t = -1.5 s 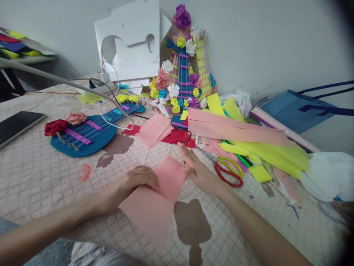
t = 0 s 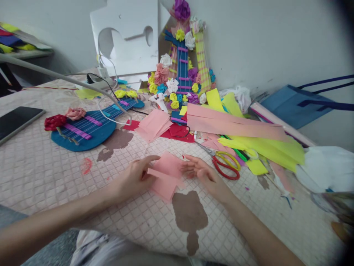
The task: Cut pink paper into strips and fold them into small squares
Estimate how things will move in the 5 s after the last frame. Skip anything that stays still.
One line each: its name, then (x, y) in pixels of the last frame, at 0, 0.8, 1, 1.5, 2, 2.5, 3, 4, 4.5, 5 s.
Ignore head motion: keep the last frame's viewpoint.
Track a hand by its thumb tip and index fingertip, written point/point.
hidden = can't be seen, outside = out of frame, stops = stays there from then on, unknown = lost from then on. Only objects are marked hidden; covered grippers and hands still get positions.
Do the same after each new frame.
left hand: (153, 177)/(161, 161) (151, 173)/(154, 147) (149, 173)/(154, 150) (149, 174)/(155, 153) (149, 174)/(156, 155) stops
right hand: (198, 171)/(185, 157) (178, 162)/(177, 149) (179, 162)/(178, 150) (179, 163)/(178, 148) (180, 162)/(178, 147) (179, 162)/(178, 148) (179, 163)/(177, 149) (162, 200)/(156, 185) (165, 211)/(155, 191) (172, 213)/(161, 196)

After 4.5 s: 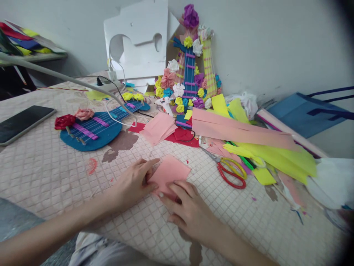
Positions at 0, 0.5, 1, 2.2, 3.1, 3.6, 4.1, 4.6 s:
pink paper strip: (169, 174) (169, 177) (169, 177) (168, 180) (166, 184) (164, 184) (165, 184) (173, 167)
left hand: (154, 180)/(160, 161) (153, 181)/(160, 160) (150, 179)/(154, 158) (166, 160)/(170, 156) (167, 163)/(172, 154) (168, 156)/(169, 153) (168, 156)/(170, 153) (169, 163)/(172, 153)
right hand: (168, 218)/(159, 196) (175, 220)/(165, 202) (175, 221)/(165, 202) (194, 161)/(190, 160) (182, 172)/(185, 169) (181, 172)/(184, 167) (180, 172)/(185, 172) (187, 160)/(190, 158)

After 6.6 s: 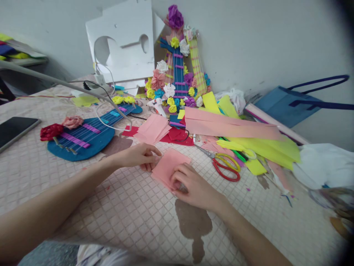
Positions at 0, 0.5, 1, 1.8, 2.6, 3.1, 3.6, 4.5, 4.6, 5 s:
pink paper strip: (170, 168) (169, 170) (175, 164) (178, 158) (172, 170) (172, 171) (173, 169) (175, 162) stops
left hand: (162, 161)/(162, 158) (161, 161)/(162, 158) (161, 159)/(161, 157) (163, 159)/(163, 158) (160, 158)/(162, 151) (160, 157)/(162, 152) (160, 161)/(163, 161) (164, 229)/(178, 191) stops
right hand: (174, 191)/(175, 188) (182, 178)/(181, 181) (197, 148)/(198, 150) (203, 135)/(204, 136) (190, 177)/(186, 179) (189, 182)/(186, 185) (197, 161)/(197, 162) (194, 148)/(193, 149) (194, 147)/(192, 148) (198, 148)/(196, 148)

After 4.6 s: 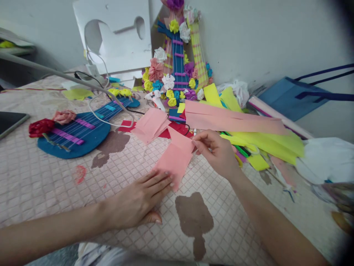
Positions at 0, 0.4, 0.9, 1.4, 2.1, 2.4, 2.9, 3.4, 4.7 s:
left hand: (164, 227)/(178, 187) (165, 226)/(178, 187) (166, 225)/(177, 187) (166, 223)/(177, 187) (158, 191)/(170, 186) (164, 176)/(166, 177) (164, 174)/(169, 174) (162, 173)/(169, 173) (162, 173)/(163, 176)
right hand: (195, 143)/(193, 144) (199, 144)/(198, 144) (185, 180)/(178, 180) (180, 184)/(177, 185) (181, 183)/(177, 185) (180, 185)/(176, 185) (181, 172)/(178, 147) (182, 164)/(179, 141) (185, 171)/(179, 151)

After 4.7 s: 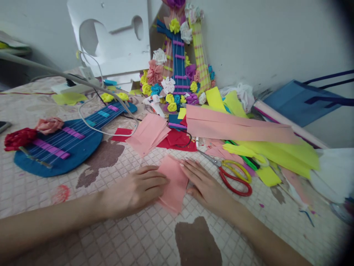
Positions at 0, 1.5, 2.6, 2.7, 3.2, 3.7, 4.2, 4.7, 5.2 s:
pink paper strip: (173, 183) (172, 174) (170, 184) stops
left hand: (160, 196)/(162, 197) (166, 155)/(169, 156) (168, 164)/(169, 166) (166, 165)/(169, 166) (166, 165)/(169, 166) (166, 165)/(168, 166) (166, 166)/(174, 165) (161, 164)/(170, 163) (160, 164)/(172, 160)
right hand: (186, 189)/(181, 166) (189, 164)/(186, 159) (191, 176)/(184, 172) (192, 175)/(184, 172) (190, 175)/(173, 163) (201, 179)/(188, 164) (198, 180)/(185, 165) stops

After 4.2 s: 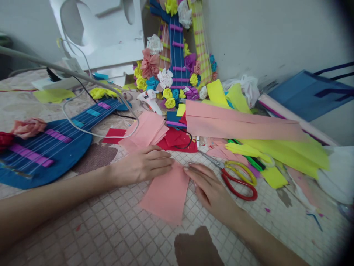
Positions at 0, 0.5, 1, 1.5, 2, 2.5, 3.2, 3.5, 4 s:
left hand: (164, 172)/(173, 170) (157, 170)/(168, 167) (157, 170)/(170, 165) (159, 169)/(170, 161) (162, 173)/(170, 157) (162, 166)/(163, 151) (157, 192)/(161, 175) (152, 201)/(157, 172) (155, 196)/(159, 171)
right hand: (199, 185)/(185, 170) (199, 184)/(185, 169) (199, 183)/(186, 169) (192, 182)/(186, 172) (184, 174)/(188, 176) (190, 170)/(192, 172) (192, 171)/(194, 173) (190, 168)/(189, 166) (188, 170)/(184, 163)

